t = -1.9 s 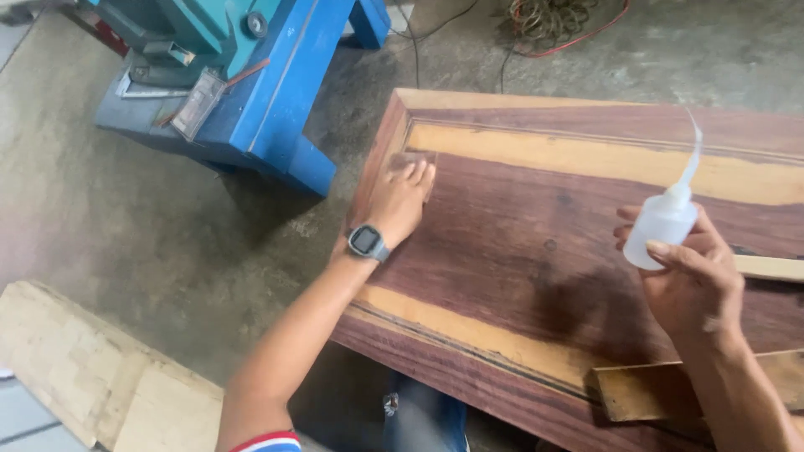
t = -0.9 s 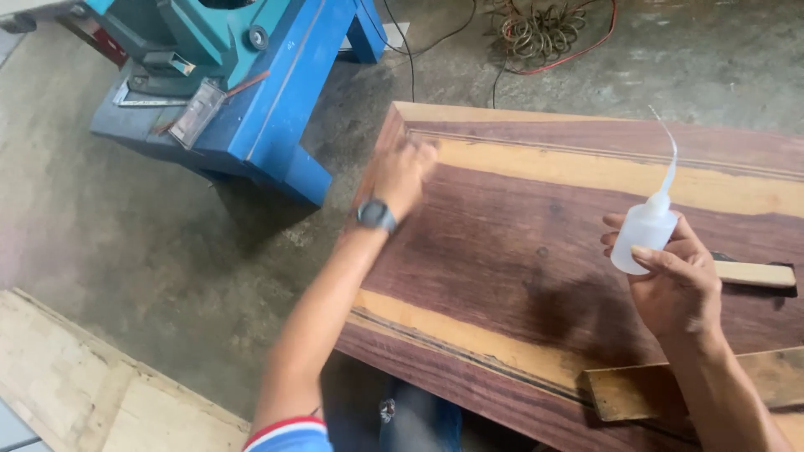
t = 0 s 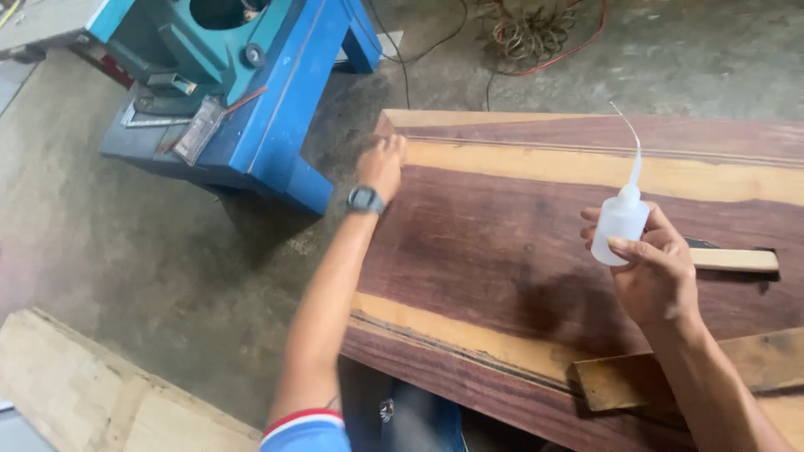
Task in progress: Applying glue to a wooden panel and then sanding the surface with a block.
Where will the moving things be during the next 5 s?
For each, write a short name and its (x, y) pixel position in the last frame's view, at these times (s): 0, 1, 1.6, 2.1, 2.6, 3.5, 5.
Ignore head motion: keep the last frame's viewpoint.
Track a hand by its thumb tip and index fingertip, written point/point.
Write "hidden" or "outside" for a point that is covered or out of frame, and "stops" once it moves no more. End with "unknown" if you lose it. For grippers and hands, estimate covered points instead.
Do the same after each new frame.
white plastic glue bottle with long nozzle: (619, 227) (625, 227) (622, 230) (623, 231) (623, 233) (509, 292) (506, 287)
brown sandpaper piece: (384, 141) (373, 155) (379, 178) (378, 141) (389, 121) (385, 185) (430, 154)
left hand: (392, 158)/(403, 138) (379, 170)/(388, 148) (377, 196)/(397, 177) (383, 160)/(397, 139) (392, 142)/(402, 124) (376, 189)/(377, 183) (365, 173)/(374, 188)
right hand: (616, 247)/(621, 216) (624, 248)/(626, 218) (622, 250)/(621, 215) (624, 250)/(621, 216) (624, 251)/(620, 216) (508, 314)/(499, 249) (419, 186)/(414, 170)

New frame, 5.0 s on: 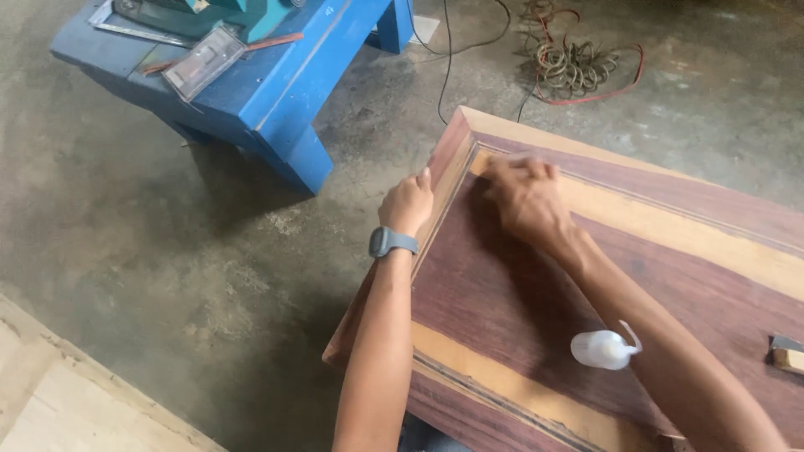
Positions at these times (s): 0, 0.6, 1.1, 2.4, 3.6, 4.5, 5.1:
brown sandpaper piece: (513, 171) (466, 195) (489, 137) (476, 114) (649, 199) (626, 234) (573, 165)
right hand: (488, 202)/(486, 184) (460, 212)/(444, 190) (480, 164)/(465, 150) (462, 134)/(454, 109) (622, 228)/(629, 214) (601, 267)/(595, 234) (554, 199)/(547, 176)

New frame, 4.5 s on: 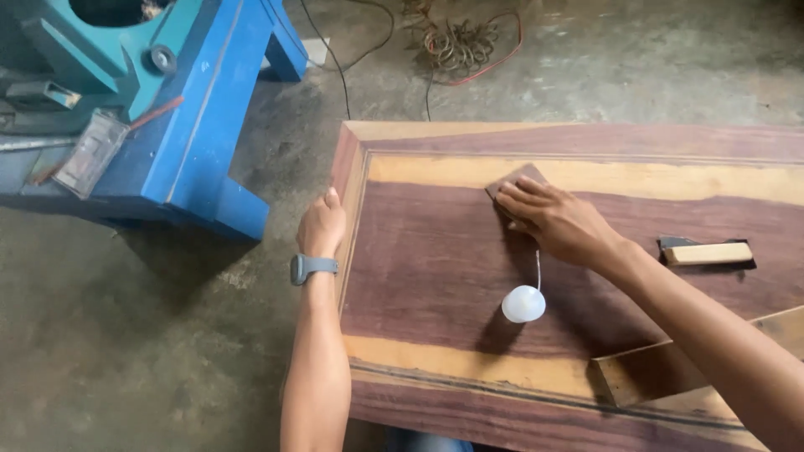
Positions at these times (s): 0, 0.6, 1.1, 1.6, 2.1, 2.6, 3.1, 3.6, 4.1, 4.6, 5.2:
brown sandpaper piece: (516, 187) (459, 139) (448, 142) (627, 183) (545, 188) (572, 238) (594, 230) (442, 168) (402, 155) (397, 157) (389, 146)
left hand: (331, 189)/(330, 201) (331, 189)/(330, 199) (336, 188)/(338, 197) (419, 380)/(413, 331) (401, 368)/(375, 321) outside/(498, 433) (554, 218)/(558, 195) (458, 184)/(471, 166) (420, 182)/(418, 155) (418, 167)/(404, 148) (402, 174)/(396, 151)
right hand: (506, 223)/(491, 195) (453, 174)/(441, 155) (437, 180)/(419, 160) (613, 217)/(596, 186) (537, 220)/(520, 188) (604, 283)/(554, 251) (638, 222)/(621, 216) (622, 239)/(636, 215) (616, 249)/(623, 224) (616, 249)/(613, 225) (604, 253)/(611, 232)

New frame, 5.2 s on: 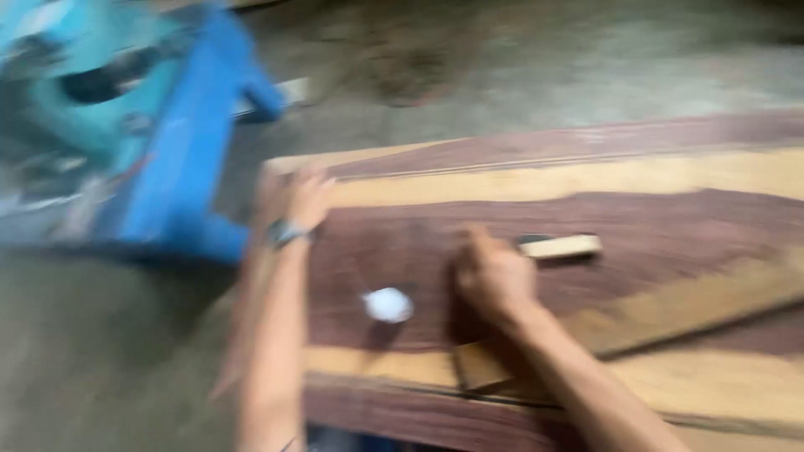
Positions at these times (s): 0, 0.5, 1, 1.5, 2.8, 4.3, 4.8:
brown sandpaper piece: (308, 178) (299, 178) (320, 174) (316, 190) (357, 194) (350, 214) (301, 207)
left hand: (322, 201)/(317, 182) (326, 191)/(320, 168) (341, 194)/(341, 178) (348, 197)/(345, 176) (375, 209)/(382, 184) (363, 232)/(369, 210) (307, 208)/(305, 192)
right hand: (464, 257)/(467, 238) (468, 257)/(465, 237) (461, 267)/(458, 239) (459, 277)/(452, 249) (470, 278)/(447, 247) (453, 292)/(442, 246) (381, 324)/(398, 277)

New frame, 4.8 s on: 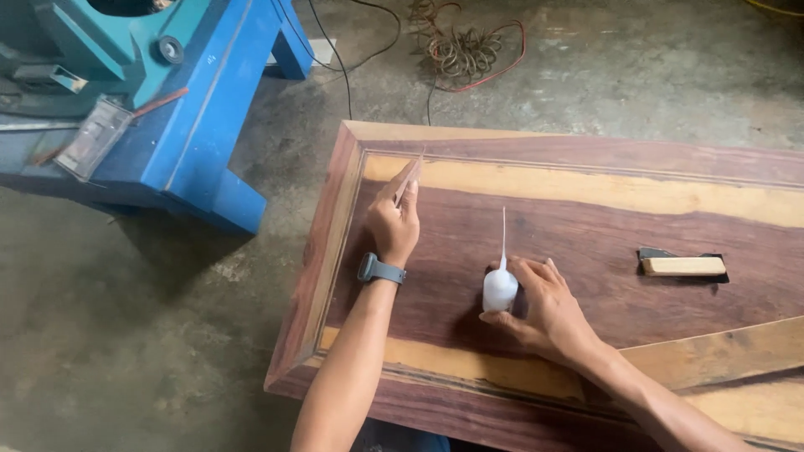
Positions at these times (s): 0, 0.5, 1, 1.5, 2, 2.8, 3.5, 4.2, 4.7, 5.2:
white plastic glue bottle with long nozzle: (500, 291) (576, 189) (556, 198) (553, 197) (553, 197) (553, 198) (554, 197) (554, 197) (553, 198) (596, 182)
brown sandpaper piece: (407, 178) (405, 169) (411, 170) (412, 178) (412, 178) (411, 180) (412, 178) (412, 178) (413, 179) (449, 195)
left hand: (414, 180)/(415, 161) (409, 177)/(409, 157) (415, 180)/(415, 159) (416, 179)/(416, 158) (417, 178)/(417, 158) (417, 179)/(417, 159) (417, 179)/(417, 159) (418, 180)/(418, 159) (418, 182)/(418, 161) (438, 223)/(467, 186)
right hand: (482, 319)/(501, 270) (572, 199)/(580, 181) (548, 205)/(556, 193) (541, 203)/(550, 194) (542, 204)/(550, 194) (544, 202)/(550, 195) (546, 201)/(550, 195) (545, 201)/(550, 195) (545, 202)/(550, 195) (584, 181)/(583, 177)

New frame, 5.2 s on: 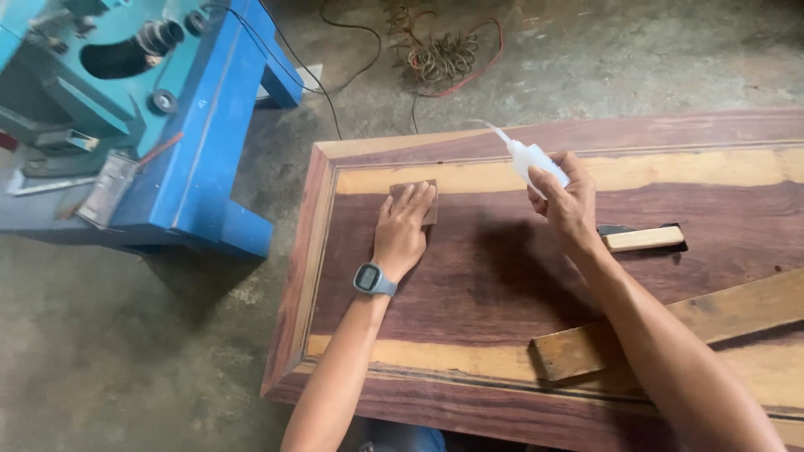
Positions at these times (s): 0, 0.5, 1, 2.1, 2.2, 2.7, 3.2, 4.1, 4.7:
white plastic glue bottle with long nozzle: (538, 168) (561, 199) (633, 231) (657, 208) (659, 206) (656, 213) (658, 217) (658, 216) (648, 218)
brown sandpaper piece: (416, 198) (418, 170) (420, 178) (423, 159) (426, 162) (425, 158) (424, 160) (416, 142) (427, 166)
left hand: (411, 226)/(432, 188) (431, 188)/(441, 162) (422, 202)/(443, 173) (437, 177)/(443, 147) (443, 179)/(445, 152) (442, 178)/(443, 152) (443, 174)/(444, 147) (428, 167)/(434, 138) (441, 186)/(449, 159)
right hand: (531, 168)/(533, 164) (557, 202)/(561, 196) (625, 240)/(627, 220) (656, 218)/(648, 199) (658, 217)/(649, 198) (654, 222)/(644, 200) (659, 226)/(646, 204) (658, 228)/(642, 205) (653, 231)/(639, 205)

